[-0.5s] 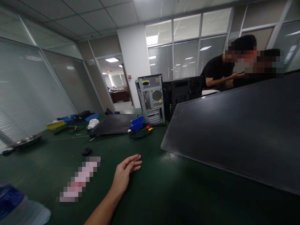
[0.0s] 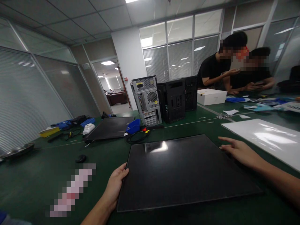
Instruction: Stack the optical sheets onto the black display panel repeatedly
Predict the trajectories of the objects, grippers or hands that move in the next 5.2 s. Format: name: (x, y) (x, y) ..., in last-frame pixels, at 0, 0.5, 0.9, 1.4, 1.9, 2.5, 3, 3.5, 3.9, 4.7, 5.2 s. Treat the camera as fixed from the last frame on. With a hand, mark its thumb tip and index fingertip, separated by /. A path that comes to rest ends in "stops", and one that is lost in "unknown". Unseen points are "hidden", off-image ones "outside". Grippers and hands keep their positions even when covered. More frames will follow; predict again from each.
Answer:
black display panel: (180, 172) (171, 168) (172, 169) (172, 169) (173, 167) (171, 167) (171, 167) (171, 167) hidden hidden hidden
glossy clear film: (272, 139) (276, 138) (240, 149) (187, 163) (174, 168) (169, 168) (166, 171) (166, 171) (166, 171) hidden hidden
white opaque sheet: (272, 140) (272, 140) (272, 140) (272, 140) (272, 140) (272, 140) (264, 139) (227, 150) (190, 162) (172, 169) (170, 169)
left hand: (132, 167)/(133, 159) (130, 169)/(130, 159) (129, 169)/(129, 159) (132, 169)/(129, 158) (129, 177)/(128, 159) (128, 173)/(126, 160) (131, 173)/(131, 162) (128, 175)/(131, 163) (128, 175)/(131, 162) (131, 170)/(131, 161) (129, 176)/(133, 161)
right hand: (221, 143)/(218, 137) (254, 146)/(260, 144) (231, 154)/(221, 140) (202, 181)/(190, 165) (203, 181)/(192, 172) (221, 153)/(215, 141) (248, 148)/(249, 145) (215, 161)/(210, 156) (206, 182)/(194, 171) (206, 185)/(194, 165) (233, 148)/(236, 136)

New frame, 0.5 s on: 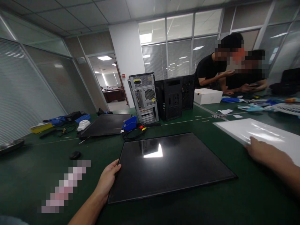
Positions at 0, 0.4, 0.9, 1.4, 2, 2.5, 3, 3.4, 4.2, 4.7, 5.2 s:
glossy clear film: (265, 136) (232, 146) (182, 159) (169, 163) (164, 163) (160, 165) (160, 165) (160, 165) hidden hidden hidden
white opaque sheet: (266, 137) (266, 137) (266, 137) (266, 137) (266, 137) (255, 136) (220, 146) (184, 158) (167, 164) stops
left hand: (126, 165)/(126, 156) (124, 164)/(125, 155) (127, 164)/(125, 154) (124, 172)/(124, 155) (124, 169)/(122, 156) (126, 169)/(127, 158) (123, 171)/(126, 159) (123, 171)/(127, 159) (126, 166)/(126, 157) (124, 172)/(129, 157) (124, 171)/(128, 159)
right hand: (245, 144)/(251, 141) (223, 151)/(215, 138) (196, 176)/(185, 160) (196, 176)/(186, 167) (214, 150)/(209, 139) (240, 145)/(241, 143) (208, 157)/(204, 152) (199, 177)/(188, 166) (199, 180)/(188, 160) (225, 145)/(229, 134) (232, 146)/(229, 142)

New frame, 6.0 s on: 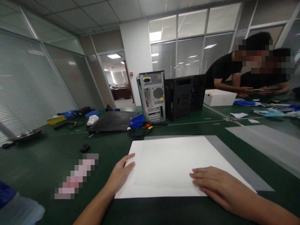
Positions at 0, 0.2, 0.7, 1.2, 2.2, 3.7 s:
frosted translucent sheet: (192, 161) (183, 163) (173, 166) (174, 166) hidden hidden
frosted translucent sheet: (272, 144) (272, 144) (272, 144) (271, 142) (192, 167) (173, 167)
left hand: (136, 161)/(136, 154) (136, 163)/(136, 155) (131, 167)/(135, 154) (135, 164)/(136, 154) (131, 166)/(134, 155) (133, 167)/(130, 152)
right hand: (208, 193)/(193, 185) (208, 200)/(191, 187) (215, 177)/(202, 160) (259, 153)/(266, 156) (211, 174)/(202, 161) (214, 162)/(215, 149)

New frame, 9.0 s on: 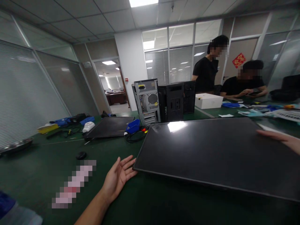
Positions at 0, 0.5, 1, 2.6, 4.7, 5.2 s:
white opaque sheet: hidden (258, 137) (258, 137) (258, 137) (237, 137) (176, 156)
frosted translucent sheet: hidden hidden hidden (258, 135) (151, 176) (151, 176)
frosted translucent sheet: hidden (256, 136) (261, 137) (171, 167) hidden hidden
left hand: (124, 158)/(134, 156) (130, 166)/(132, 158) (132, 165)/(128, 155) (133, 167)/(133, 158) (131, 167)/(133, 159) (127, 156)/(132, 154)

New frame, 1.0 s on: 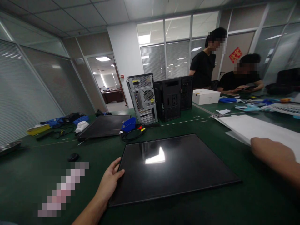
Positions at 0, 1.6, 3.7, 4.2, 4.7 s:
white opaque sheet: (265, 134) (265, 134) (239, 133) (174, 157) (168, 160)
frosted translucent sheet: hidden (262, 131) (144, 184) stops
frosted translucent sheet: (263, 133) (169, 168) hidden hidden hidden
left hand: (126, 168)/(122, 157) (127, 171)/(127, 160) (124, 171)/(127, 160) (119, 158)/(126, 156) (122, 167)/(123, 155)
right hand: (252, 147)/(257, 150) (251, 142)/(256, 148) (235, 148)/(235, 150) (196, 179)/(181, 172) (195, 183)/(179, 175)

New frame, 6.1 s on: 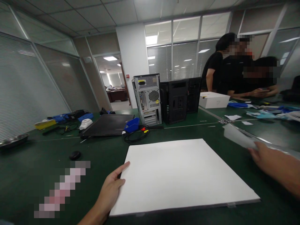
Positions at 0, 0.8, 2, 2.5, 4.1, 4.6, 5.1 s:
glossy clear film: (267, 147) (204, 169) (170, 174) (169, 175) hidden hidden outside
white opaque sheet: (174, 174) (174, 174) (171, 174) (170, 176) hidden hidden outside
left hand: (126, 181)/(130, 163) (127, 177)/(129, 163) (126, 174)/(129, 164) (125, 176)/(128, 163) (131, 174)/(132, 164) (130, 174)/(132, 165) (120, 166)/(129, 162)
right hand: (246, 152)/(248, 148) (219, 163)/(218, 154) (207, 184)/(197, 166) (208, 184)/(197, 168) unknown

